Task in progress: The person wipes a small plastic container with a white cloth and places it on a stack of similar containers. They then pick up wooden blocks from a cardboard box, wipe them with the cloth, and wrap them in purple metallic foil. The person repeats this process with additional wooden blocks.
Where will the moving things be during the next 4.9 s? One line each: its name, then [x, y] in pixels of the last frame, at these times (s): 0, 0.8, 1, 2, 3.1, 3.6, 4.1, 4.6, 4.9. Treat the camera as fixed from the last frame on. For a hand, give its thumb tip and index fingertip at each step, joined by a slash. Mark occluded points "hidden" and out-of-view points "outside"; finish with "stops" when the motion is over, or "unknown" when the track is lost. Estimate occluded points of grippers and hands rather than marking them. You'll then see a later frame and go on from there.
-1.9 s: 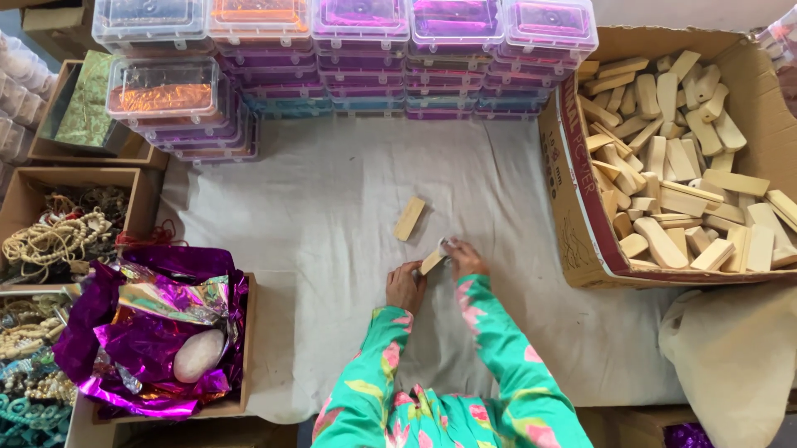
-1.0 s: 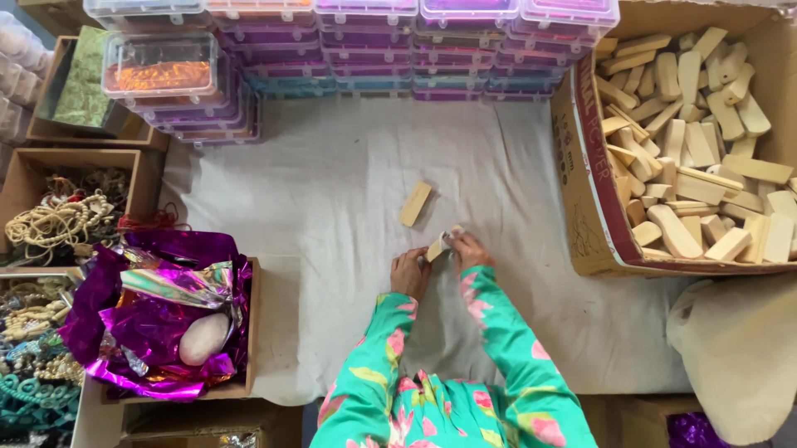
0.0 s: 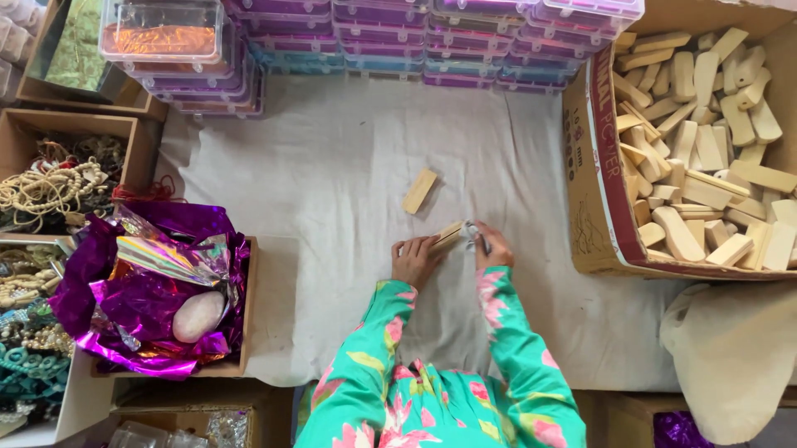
light wooden block: [447, 238] [448, 237] [455, 233] [445, 238] [453, 235] [452, 233] [444, 240] [453, 251] [456, 277]
small white cloth: [472, 233] [463, 234] [441, 245] [460, 229] [443, 246] [443, 244] [463, 225] [497, 206] [497, 206]
left hand: [440, 258]/[436, 235] [441, 254]/[434, 238] [439, 256]/[433, 237] [439, 255]/[431, 238] [434, 256]/[430, 244] [436, 251]/[427, 234] [439, 257]/[428, 243] [448, 257]/[446, 239] [466, 238]/[458, 210]
right hand: [477, 236]/[478, 221] [471, 238]/[461, 226] [451, 251]/[439, 241] [465, 245]/[453, 230] [445, 261]/[433, 248] [453, 246]/[442, 235] [470, 238]/[456, 219] [461, 256]/[456, 243] [468, 269]/[454, 272]

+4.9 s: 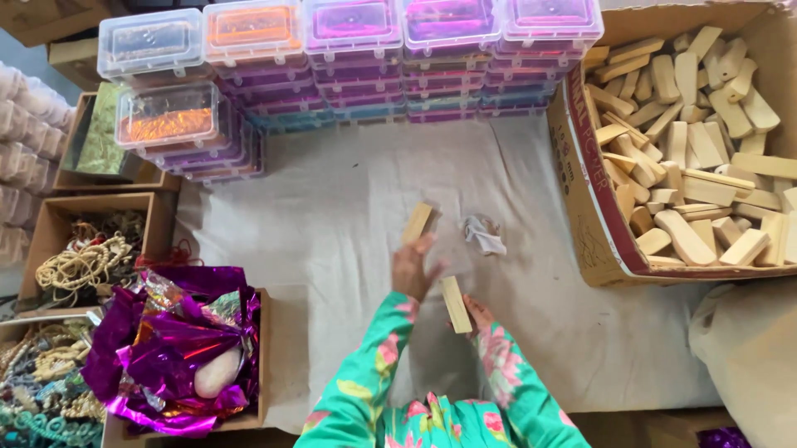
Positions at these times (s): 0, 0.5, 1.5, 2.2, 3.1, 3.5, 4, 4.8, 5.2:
light wooden block: [456, 305] [474, 273] [431, 286] [420, 245] stops
light wooden block: [417, 224] [443, 280] [422, 285] [419, 239] stops
white oval stone: [218, 371] [218, 371] [218, 371] [218, 371] [218, 371] [218, 371] [218, 371] [132, 355] [131, 352]
purple and silver foil sheet: hidden hidden hidden hidden hidden hidden [188, 304] [216, 286] [256, 253]
left hand: [453, 266]/[441, 240] [433, 293]/[413, 252] [426, 291]/[402, 271] [344, 359]/[336, 350] [352, 376]/[350, 369] [244, 380]/[234, 374] [254, 353]/[216, 329] [178, 355]/[119, 346] [177, 353]/[117, 341]
right hand: [468, 296]/[455, 301] [480, 282]/[482, 268] [431, 301]/[435, 272] [421, 266]/[431, 225] [455, 323]/[463, 291] [426, 309]/[422, 288] [237, 340]/[218, 321] [243, 308]/[242, 294] [288, 272]/[291, 252]

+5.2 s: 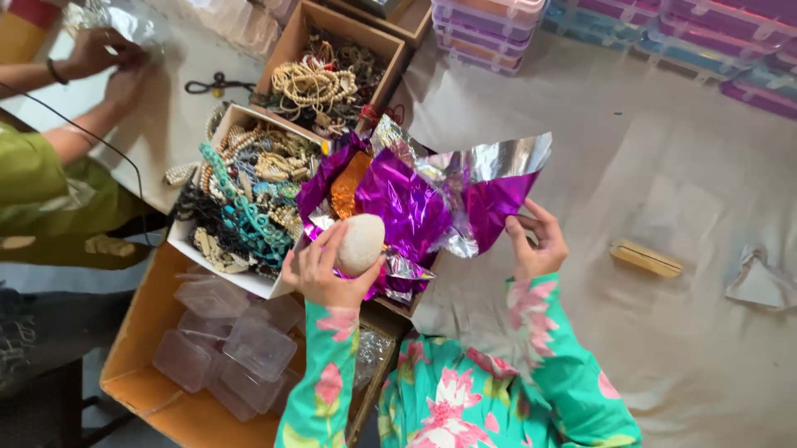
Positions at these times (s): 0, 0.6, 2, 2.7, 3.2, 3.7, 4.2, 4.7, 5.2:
light wooden block: [645, 261] [645, 261] [645, 261] [664, 306] [713, 331] [661, 305] [645, 294] [638, 295] [638, 303]
light wooden block: [648, 254] [648, 254] [648, 254] [668, 298] [704, 327] [665, 302] [648, 287] [644, 288] [641, 295]
white oval stone: [360, 244] [408, 232] [421, 240] stops
purple and silver foil sheet: [486, 189] [547, 266] [603, 300] [668, 272] [658, 273] [644, 273] [646, 258] [653, 256] [652, 255]
left hand: [384, 256]/[346, 222] [422, 244]/[403, 209] [580, 328]/[583, 325] [649, 320]/[649, 315] [644, 351]/[660, 304] [581, 285]/[598, 275] [593, 301]/[598, 264] [600, 300]/[596, 260] [603, 309]/[615, 266]
right hand: [502, 223]/[515, 203] [593, 297]/[600, 286] [628, 327]/[631, 318] [652, 314]/[667, 290] [679, 334]/[709, 325] [640, 313]/[663, 296] [634, 304]/[653, 282] [625, 304]/[644, 281] [628, 313]/[638, 287]

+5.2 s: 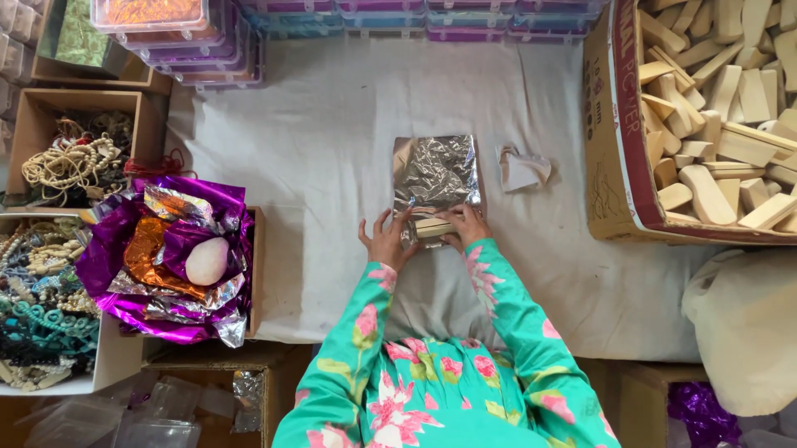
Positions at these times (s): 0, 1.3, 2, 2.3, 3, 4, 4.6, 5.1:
left hand: [421, 247]/[408, 208] [430, 235]/[418, 201] [429, 226]/[425, 209] [428, 225]/[423, 211] [429, 217]/[435, 199] [433, 215]/[430, 196] [432, 213]/[427, 190] [425, 214]/[430, 188]
right hand: [444, 241]/[436, 216] [449, 228]/[454, 200] [444, 231]/[451, 198] [448, 229]/[451, 205] [449, 215]/[454, 194] [451, 222]/[444, 195] [451, 218]/[442, 187] [449, 216]/[443, 185]

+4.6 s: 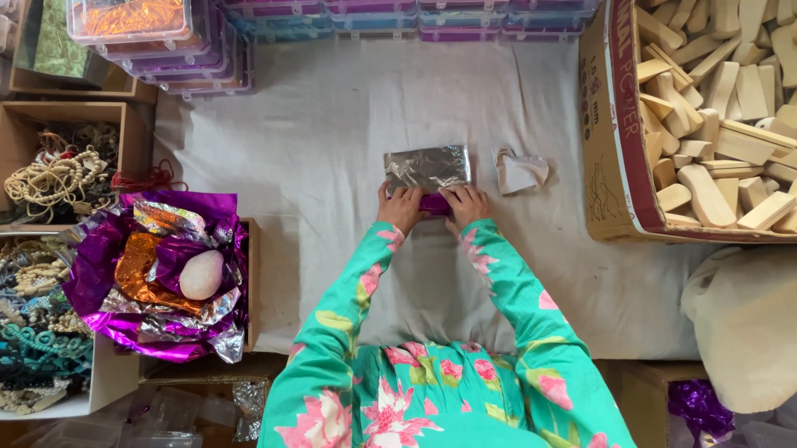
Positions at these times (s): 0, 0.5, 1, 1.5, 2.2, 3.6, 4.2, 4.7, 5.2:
purple and silver foil sheet: [430, 184] [431, 184] [432, 188] [431, 190] [431, 190] [430, 200] [432, 204] [438, 202] [442, 206]
left hand: [429, 215]/[424, 192] [422, 217]/[427, 190] [423, 216]/[422, 190] [420, 213]/[420, 190] [423, 207]/[416, 190] [421, 210]/[409, 175] [422, 211]/[414, 180] [428, 219]/[419, 193] [412, 211]/[415, 199]
right hand: [449, 220]/[439, 190] [447, 218]/[440, 187] [443, 219]/[445, 190] [445, 219]/[442, 190] [444, 207]/[448, 188] [442, 200]/[444, 169] [443, 202]/[445, 189] [444, 201]/[448, 187] [451, 203]/[468, 192]

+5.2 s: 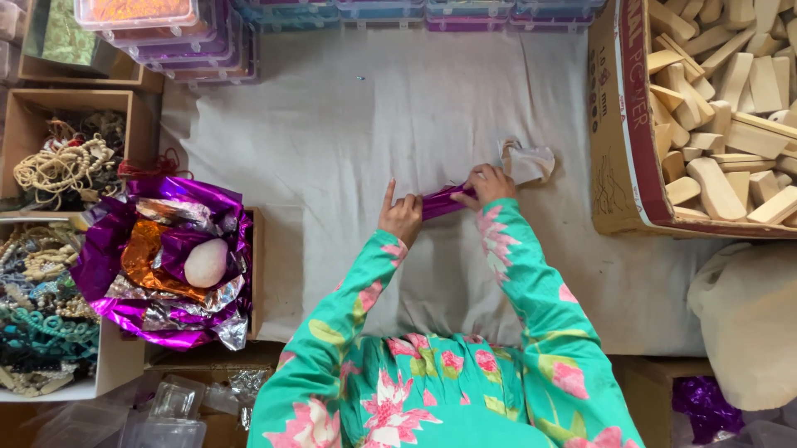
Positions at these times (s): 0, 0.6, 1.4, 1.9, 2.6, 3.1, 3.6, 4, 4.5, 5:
purple and silver foil sheet: [443, 202] [444, 218] [447, 220] [445, 219] [444, 219] [441, 215] [441, 215] [424, 195] [345, 146] [331, 138]
left hand: [413, 206]/[417, 194] [418, 237]/[419, 209] [421, 239]/[424, 211] [422, 240]/[423, 211] [421, 241]/[421, 211] [420, 232]/[420, 204] [419, 231]/[421, 202] [408, 222]/[398, 195] [344, 172]/[326, 157] [324, 157]/[312, 149]
right hand: [453, 198]/[470, 187] [481, 186]/[483, 176] [473, 203]/[474, 189] [467, 200]/[474, 194] [469, 200]/[474, 195] [471, 204]/[478, 197] [469, 203]/[470, 192] [479, 208]/[488, 185] [468, 224]/[475, 198] [470, 224]/[477, 198]

